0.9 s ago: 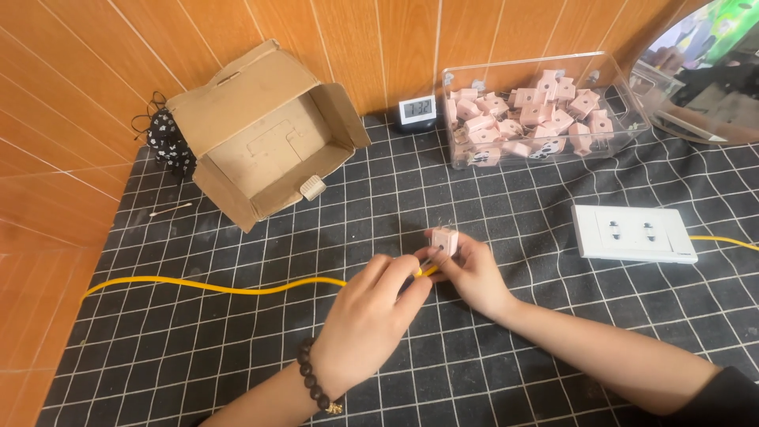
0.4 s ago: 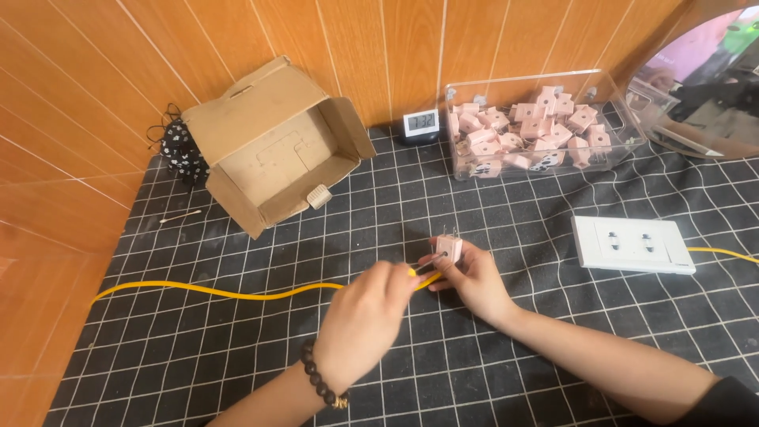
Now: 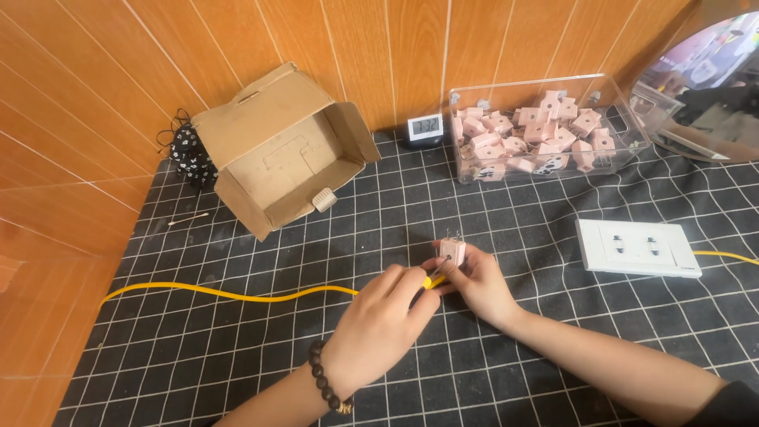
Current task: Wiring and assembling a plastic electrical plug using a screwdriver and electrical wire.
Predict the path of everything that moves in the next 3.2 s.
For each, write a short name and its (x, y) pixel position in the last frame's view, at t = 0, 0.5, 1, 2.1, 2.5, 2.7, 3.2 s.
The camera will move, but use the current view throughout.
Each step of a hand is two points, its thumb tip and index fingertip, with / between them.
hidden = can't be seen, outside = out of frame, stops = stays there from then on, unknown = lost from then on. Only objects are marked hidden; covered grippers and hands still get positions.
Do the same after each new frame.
yellow-handled screwdriver: (427, 282) (424, 281) (364, 230) (353, 238) stops
pink plug with yellow wire: (452, 253) (448, 254) (447, 256) (451, 303) (418, 263) (416, 261) (415, 271)
white power socket strip: (638, 248) (638, 248) (638, 248) (638, 248) (638, 248) (630, 248) (453, 283)
left hand: (428, 299)/(430, 294) (425, 307)/(429, 303) (351, 240)/(354, 227) (439, 322)/(444, 297) (415, 277)/(411, 255) (411, 274)/(404, 255) (417, 279)/(416, 253)
right hand: (440, 262)/(432, 247) (439, 266)/(429, 251) (455, 241)/(424, 240) (467, 277)/(444, 312) (616, 300)/(620, 210) (643, 286)/(627, 217) (461, 312)/(445, 248)

